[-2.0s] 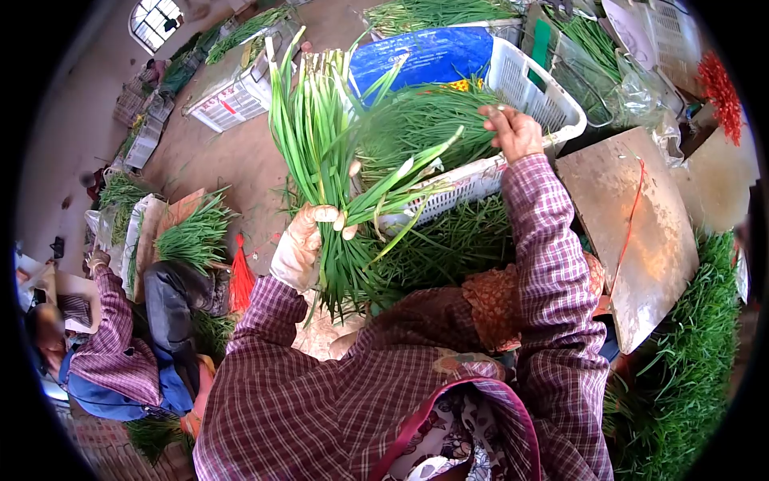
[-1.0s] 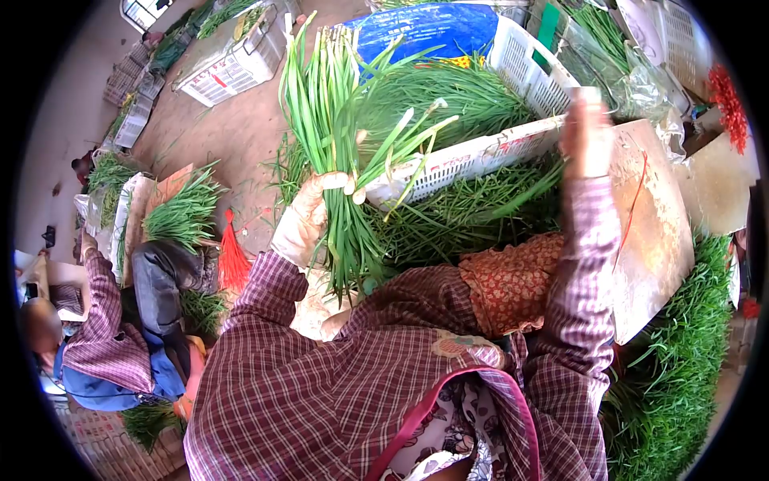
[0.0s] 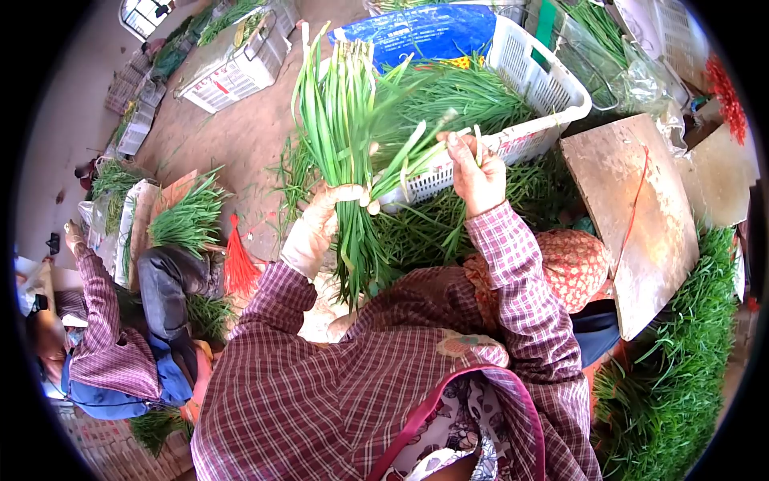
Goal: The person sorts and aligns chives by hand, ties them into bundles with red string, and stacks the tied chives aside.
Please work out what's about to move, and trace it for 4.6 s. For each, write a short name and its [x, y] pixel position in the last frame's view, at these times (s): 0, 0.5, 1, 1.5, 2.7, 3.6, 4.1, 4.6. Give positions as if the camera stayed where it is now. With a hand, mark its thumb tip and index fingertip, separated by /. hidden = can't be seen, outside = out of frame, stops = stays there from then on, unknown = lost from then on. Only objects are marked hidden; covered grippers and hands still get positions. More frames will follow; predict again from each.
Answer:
large bunch of chives: [344, 162] [330, 159] [343, 157] [346, 166] [359, 167] [347, 160] [361, 150] [376, 161]
small bunch of chives: [476, 174] [567, 145] [479, 168] [573, 140] [489, 161] [493, 144] [520, 145] [501, 120]
left hand: [362, 193]/[372, 155] [337, 202]/[361, 168] [346, 214]/[371, 183] [338, 220]/[363, 186] [358, 207]/[367, 191] [353, 197]/[355, 181] [348, 192]/[345, 173] [356, 188]/[353, 162]
right hand: [449, 144]/[447, 135] [584, 99]/[572, 97] [467, 69]/[451, 73] [628, 74]/[616, 65] [443, 124]/[448, 120] [452, 117]/[483, 100] [491, 118]/[501, 119] [450, 107]/[494, 115]

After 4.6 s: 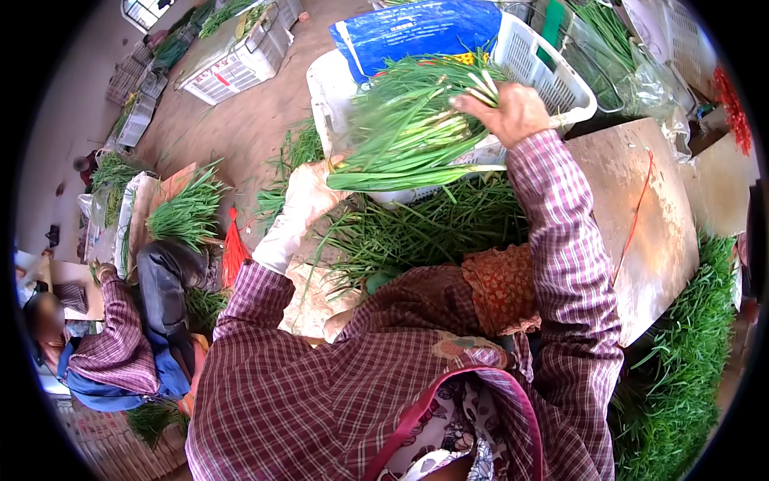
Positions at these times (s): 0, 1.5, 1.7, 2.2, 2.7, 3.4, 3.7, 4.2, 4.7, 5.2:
large bunch of chives: [375, 159] [369, 172] [369, 169] [357, 158] [367, 160] [350, 152] [360, 151] [351, 154] [354, 155] [344, 138]
small bunch of chives: [505, 120] [486, 165] [491, 168] [541, 148] [503, 159] [533, 144] [506, 167] [564, 136] [515, 152] [497, 194]
left hand: [354, 186]/[351, 159] [357, 181]/[361, 141] [362, 178]/[362, 139] [350, 164]/[342, 135] [369, 175]/[363, 136] [335, 171]/[326, 141] [340, 172]/[332, 139] [330, 175]/[322, 143] [331, 177]/[326, 144] [332, 166]/[321, 139]
right hand: [451, 105]/[497, 115] [437, 155]/[438, 133] [440, 152]/[437, 130] [516, 126]/[520, 111] [440, 151]/[423, 136] [503, 116]/[513, 103] [475, 116]/[474, 123] [616, 100]/[608, 95] [486, 116]/[495, 110] [491, 122]/[489, 116]

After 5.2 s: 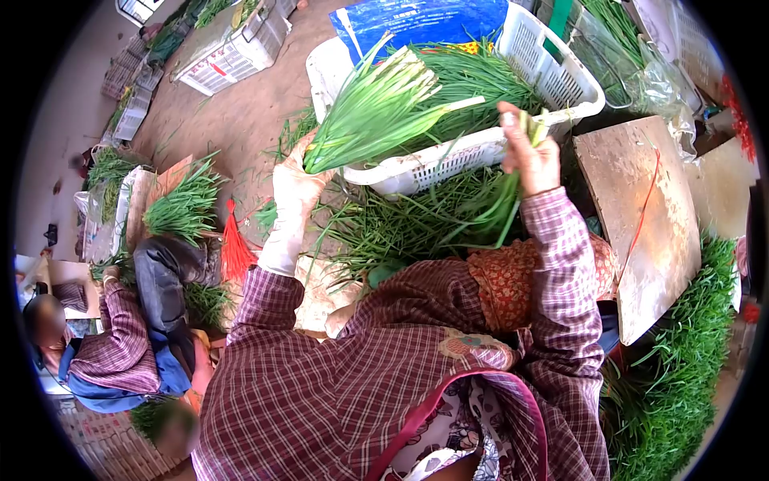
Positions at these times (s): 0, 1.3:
large bunch of chives: [348, 130] [388, 141]
small bunch of chives: [509, 192] [462, 159]
left hand: [336, 160]/[323, 131] [380, 177]/[370, 150]
right hand: [506, 118]/[503, 111] [417, 108]/[444, 101]

